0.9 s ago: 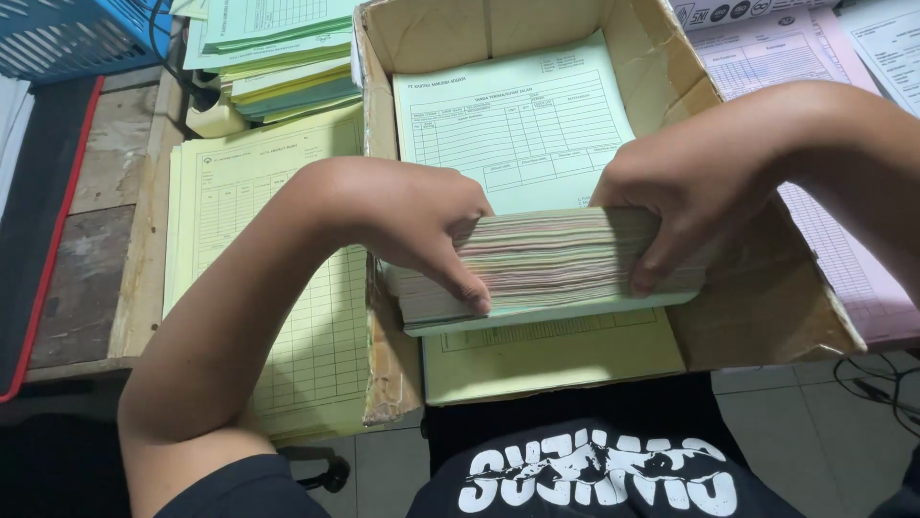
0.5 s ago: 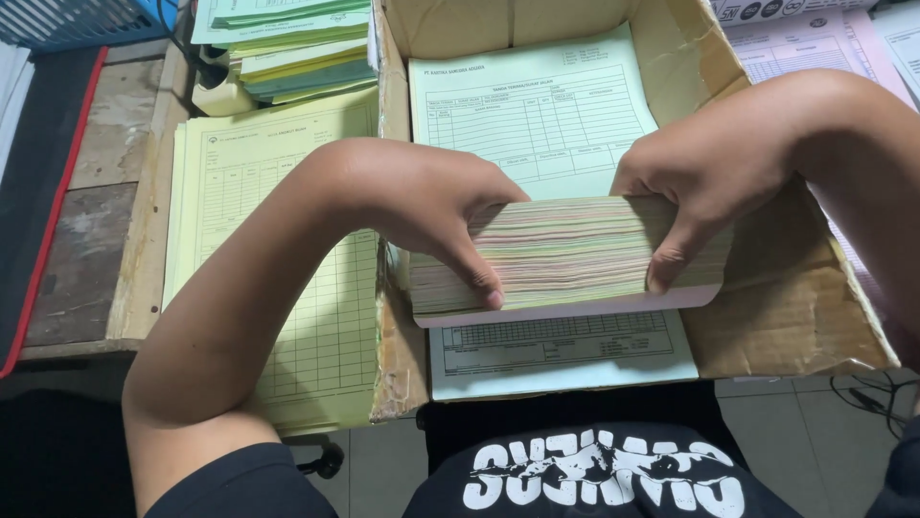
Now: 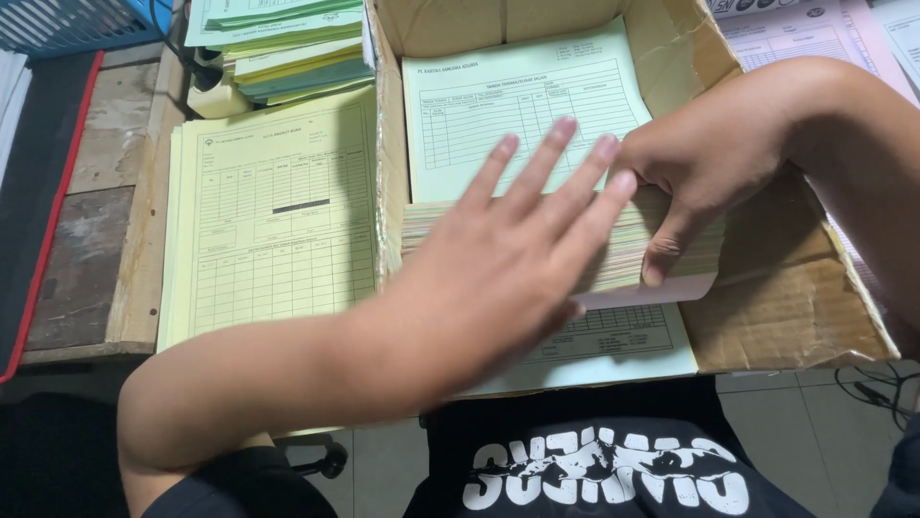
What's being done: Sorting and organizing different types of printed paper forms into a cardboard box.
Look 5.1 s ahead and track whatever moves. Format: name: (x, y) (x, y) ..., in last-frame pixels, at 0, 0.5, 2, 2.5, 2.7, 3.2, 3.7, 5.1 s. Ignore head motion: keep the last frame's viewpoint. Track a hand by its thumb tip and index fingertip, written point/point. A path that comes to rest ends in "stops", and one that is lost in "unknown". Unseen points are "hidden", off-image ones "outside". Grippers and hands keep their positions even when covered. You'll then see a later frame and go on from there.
thick stack of multicolored paper forms: (618, 242) (557, 243) (565, 241) (567, 223) (559, 225) (562, 226) (567, 225) (576, 209)
left hand: (574, 308)/(629, 190) (562, 376)/(604, 304) (608, 364)/(632, 296) (585, 378)/(634, 299) (597, 361)/(623, 299) (576, 360)/(601, 305) (561, 369)/(590, 321) (556, 378)/(577, 331)
right hand: (646, 288)/(677, 219) (651, 287)/(684, 221) (652, 218)/(679, 228) (634, 158)/(630, 190) (683, 238)/(593, 171) (615, 218)/(637, 183) (597, 173)/(616, 193) (600, 145)/(595, 143)

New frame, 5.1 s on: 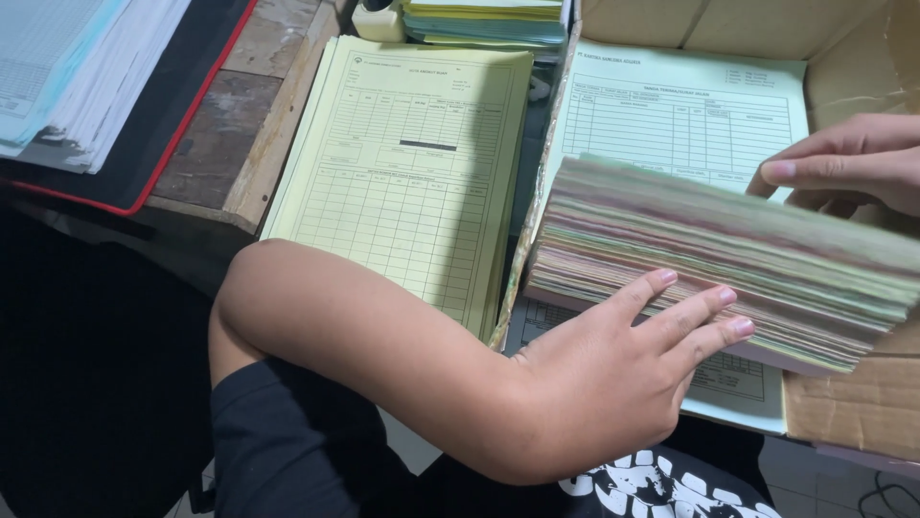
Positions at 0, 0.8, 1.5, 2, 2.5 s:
thick stack of multicolored paper forms: (712, 245) (709, 260) (682, 243) stops
left hand: (646, 400)/(678, 363) (657, 407)/(693, 373) (691, 394)/(745, 387) (667, 434)/(759, 400) (509, 49)/outside
right hand: (760, 189)/(750, 186) (759, 212)/(787, 260) (753, 211)/(729, 249) (760, 256)/(739, 240) (736, 215)/(718, 192)

